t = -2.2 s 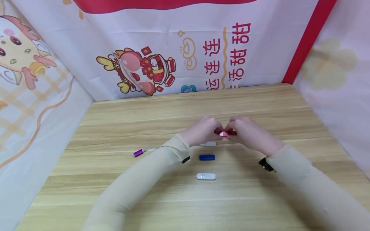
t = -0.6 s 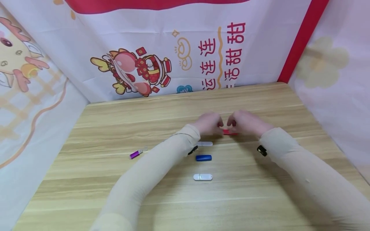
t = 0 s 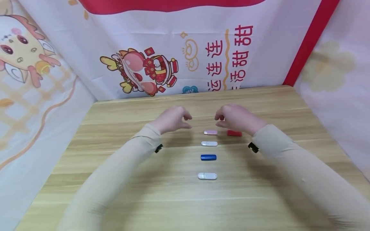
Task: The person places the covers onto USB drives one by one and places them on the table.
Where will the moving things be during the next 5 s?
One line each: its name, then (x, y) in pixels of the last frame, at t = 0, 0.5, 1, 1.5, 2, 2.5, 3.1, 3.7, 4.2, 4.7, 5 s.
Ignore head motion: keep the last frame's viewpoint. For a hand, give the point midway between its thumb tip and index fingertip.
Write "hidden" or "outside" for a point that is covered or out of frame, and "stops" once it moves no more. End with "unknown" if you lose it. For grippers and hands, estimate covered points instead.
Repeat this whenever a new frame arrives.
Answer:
purple USB drive: (142, 152) (142, 152) (142, 152) (141, 150) (142, 151) (141, 151) (141, 150) (156, 145) (189, 142) (210, 140) (218, 143)
clear USB cap: (151, 147) (151, 147) (151, 147) (151, 147) (150, 147) (151, 145) (160, 137) (193, 133) (220, 136) (232, 138) (236, 141)
left hand: (189, 124) (156, 131) (141, 144) (140, 151) (140, 152) (140, 153) (140, 154) (154, 148) (187, 146) (209, 143) (216, 145)
right hand: (213, 124) (190, 128) (171, 136) (154, 142) (146, 147) (148, 146) (156, 140) (187, 135) (214, 138) (227, 141) (229, 143)

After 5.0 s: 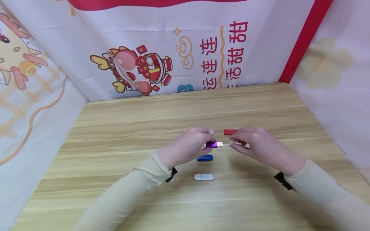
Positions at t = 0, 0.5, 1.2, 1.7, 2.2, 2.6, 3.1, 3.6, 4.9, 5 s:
purple USB drive: (213, 144) (220, 148) (224, 148) (226, 149) (227, 148) (228, 147) (228, 148) (229, 147) (232, 138) (233, 137)
clear USB cap: (232, 142) (233, 146) (236, 148) (236, 149) (235, 148) (236, 148) (236, 148) (236, 147) (238, 138) (238, 138)
left hand: (212, 147) (217, 151) (221, 152) (223, 152) (225, 150) (224, 150) (223, 151) (224, 150) (229, 141) (230, 140)
right hand: (225, 144) (228, 147) (230, 150) (230, 149) (230, 149) (231, 149) (230, 150) (231, 150) (232, 140) (233, 140)

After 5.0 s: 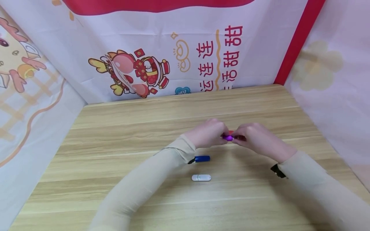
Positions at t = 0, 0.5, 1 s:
purple USB drive: (228, 138) (229, 143) (230, 145)

